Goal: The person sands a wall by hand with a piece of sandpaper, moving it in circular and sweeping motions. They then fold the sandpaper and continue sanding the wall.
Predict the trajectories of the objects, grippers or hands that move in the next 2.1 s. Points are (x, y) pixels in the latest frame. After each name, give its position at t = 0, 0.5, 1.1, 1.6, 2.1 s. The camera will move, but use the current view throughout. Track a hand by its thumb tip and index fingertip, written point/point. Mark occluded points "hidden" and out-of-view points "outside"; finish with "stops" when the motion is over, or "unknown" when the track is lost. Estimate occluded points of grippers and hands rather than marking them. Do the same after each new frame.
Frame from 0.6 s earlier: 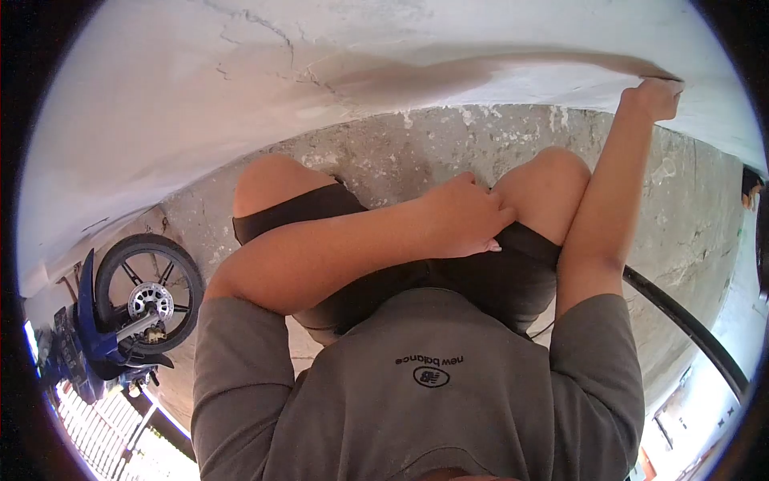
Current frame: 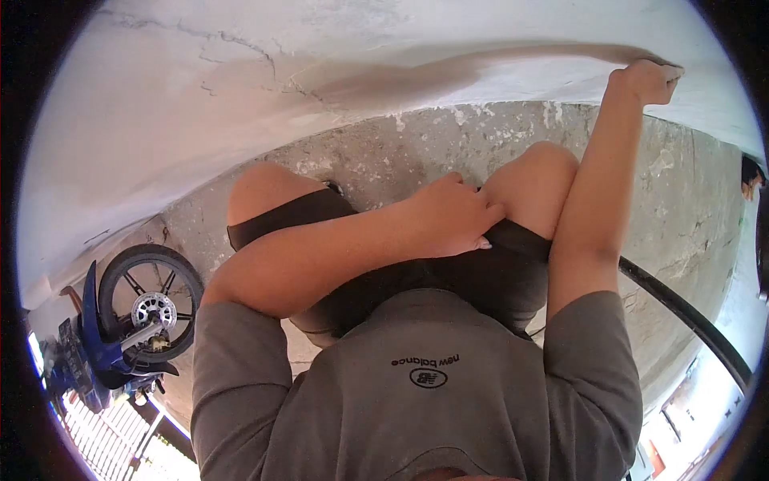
small piece of sandpaper: (668, 69) (643, 63) (637, 70) (632, 73) (627, 71)
right hand: (680, 70)/(667, 52) (664, 65)/(656, 51) (638, 62)/(639, 61) (626, 65)/(630, 67) (635, 60)/(632, 57)

